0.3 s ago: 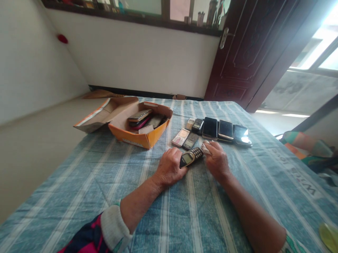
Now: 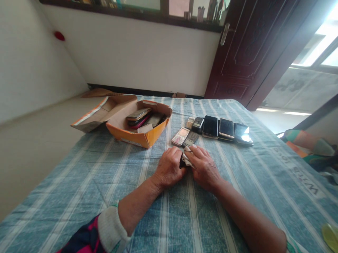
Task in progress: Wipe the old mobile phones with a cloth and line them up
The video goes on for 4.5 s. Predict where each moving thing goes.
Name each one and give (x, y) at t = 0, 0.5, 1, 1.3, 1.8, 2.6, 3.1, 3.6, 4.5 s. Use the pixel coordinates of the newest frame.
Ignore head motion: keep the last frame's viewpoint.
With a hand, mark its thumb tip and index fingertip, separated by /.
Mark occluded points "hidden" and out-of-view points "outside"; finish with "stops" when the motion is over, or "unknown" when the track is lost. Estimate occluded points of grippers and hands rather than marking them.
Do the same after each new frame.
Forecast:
dark Nokia keypad phone with silver trim: (183, 161) (182, 161) (188, 157) (184, 159) (188, 157) (188, 157) (186, 157) stops
white wiping cloth: (186, 156) (186, 158) (193, 154) (189, 155) (196, 152) (196, 150) (192, 153) (191, 155) (195, 153)
right hand: (192, 161)/(183, 153) (190, 165)/(182, 158) (198, 159)/(191, 152) (192, 161)/(186, 154) (200, 158)/(193, 150) (200, 156)/(195, 150) (195, 162)/(189, 153) (193, 160)/(186, 154) (190, 159)/(186, 156)

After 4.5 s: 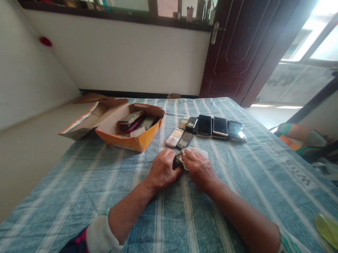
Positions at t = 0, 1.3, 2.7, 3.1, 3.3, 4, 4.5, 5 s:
white wiping cloth: (189, 154) (190, 153) (185, 157) (182, 162) (181, 163) (188, 158) (181, 165) (191, 160)
right hand: (184, 161)/(180, 158) (199, 158)/(187, 153) (188, 158)/(186, 163) (186, 163)/(185, 167) (184, 164)/(183, 168) (194, 159)/(191, 164) (184, 167)/(181, 171) (196, 159)/(191, 161)

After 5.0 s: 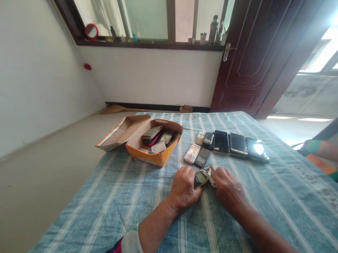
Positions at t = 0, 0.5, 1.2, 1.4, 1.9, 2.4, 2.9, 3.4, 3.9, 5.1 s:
white wiping cloth: (211, 176) (210, 179) (199, 183) (200, 183) (200, 183) (202, 180) (210, 177) (203, 180) (207, 182) (204, 168)
right hand: (218, 177)/(211, 177) (217, 182)/(211, 182) (205, 189)/(201, 190) (208, 194)/(201, 192) (208, 190)/(196, 174) (210, 185)/(205, 188) (217, 180)/(211, 182) (205, 187)/(203, 190) (212, 184)/(207, 187) (208, 178)/(202, 177)

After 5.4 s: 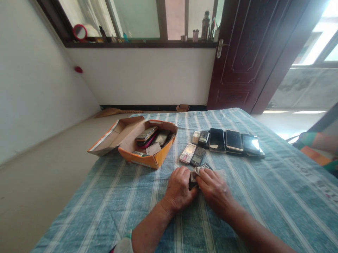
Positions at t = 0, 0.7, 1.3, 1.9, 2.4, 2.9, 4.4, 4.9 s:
dark Nokia keypad phone with silver trim: (193, 179) (192, 179) (196, 176) (193, 179) (199, 175) stops
white wiping cloth: (200, 171) (204, 171) (202, 167) (202, 169) (211, 162) stops
left hand: (195, 185)/(192, 181) (194, 184)/(193, 181) (194, 185)/(193, 179) (194, 185)/(194, 178) (194, 185)/(193, 179) (200, 183)/(193, 176) (177, 161)/(180, 161) (182, 163)/(179, 162)
right hand: (196, 182)/(195, 183) (197, 183)/(194, 183) (206, 170)/(201, 169) (203, 178)/(196, 175) (216, 169)/(209, 165) (217, 168)/(212, 164) (215, 169)/(210, 164) (214, 170)/(210, 165)

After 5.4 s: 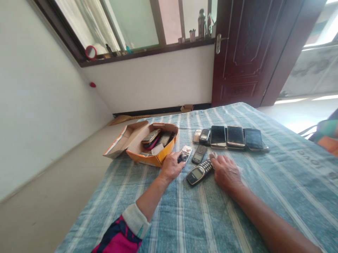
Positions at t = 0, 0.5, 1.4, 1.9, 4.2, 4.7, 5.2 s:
pale pink-silver keypad phone: (184, 155) (186, 154) (189, 147) (190, 153) stops
flat grey phone with black keypad: hidden hidden hidden hidden (149, 157) (147, 148) (154, 146)
left hand: (184, 163)/(184, 157) (185, 163)/(185, 162) (182, 158)/(185, 155) (190, 164)/(188, 160) (145, 159)/(146, 156) (143, 151)/(144, 150) (153, 148)/(155, 146)

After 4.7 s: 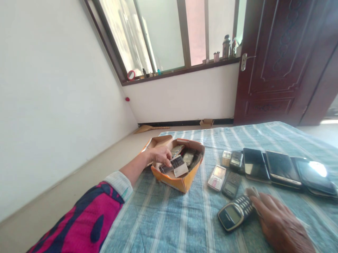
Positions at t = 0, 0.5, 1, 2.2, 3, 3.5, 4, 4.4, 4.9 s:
dark Nokia keypad phone with silver trim: (236, 212) (236, 212) (236, 212) (236, 212) (240, 206) (234, 202) (218, 169) (218, 166) (221, 167)
white wiping cloth: (252, 193) (252, 192) (255, 189) (276, 198) (298, 226) (293, 223) (289, 223) (287, 222) (286, 222)
flat grey phone with black keypad: (173, 164) (184, 165) (219, 197) (265, 232) (286, 247) (285, 245) (281, 246) (281, 248) (278, 248)
left hand: (170, 168)/(170, 165) (184, 168)/(184, 165) (220, 197)/(215, 195) (270, 237)/(262, 234) (249, 211)/(242, 211) (231, 214)/(232, 197) (220, 178)/(215, 171) (224, 177)/(215, 166) (225, 178)/(220, 170)
right hand: (264, 209)/(249, 198) (262, 207)/(249, 198) (262, 202)/(252, 197) (269, 197)/(266, 198) (308, 243)/(288, 222) (302, 240)/(282, 219) (300, 239)/(281, 220) (298, 241)/(279, 220) (295, 239)/(279, 221)

